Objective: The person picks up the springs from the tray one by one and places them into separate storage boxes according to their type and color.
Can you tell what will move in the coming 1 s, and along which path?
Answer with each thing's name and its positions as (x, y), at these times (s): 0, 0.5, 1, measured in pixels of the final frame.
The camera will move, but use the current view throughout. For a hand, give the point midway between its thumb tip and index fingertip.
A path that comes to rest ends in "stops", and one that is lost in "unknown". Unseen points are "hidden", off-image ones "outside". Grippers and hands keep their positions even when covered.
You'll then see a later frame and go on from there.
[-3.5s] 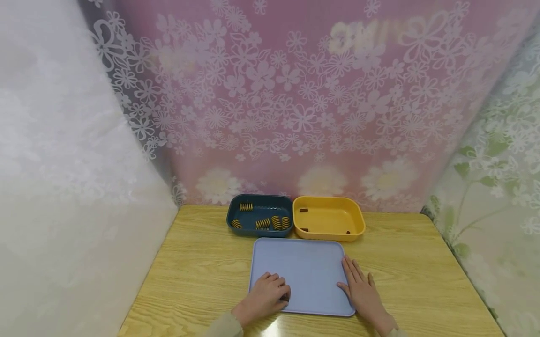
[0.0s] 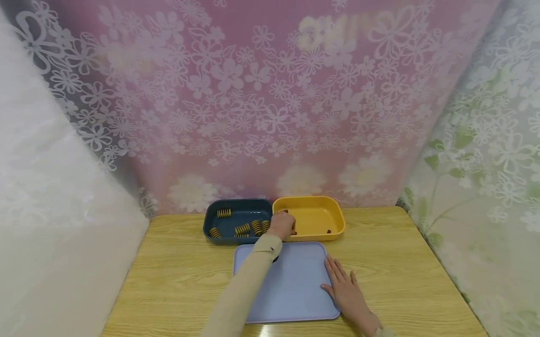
left hand: (299, 231) (303, 220) (300, 222)

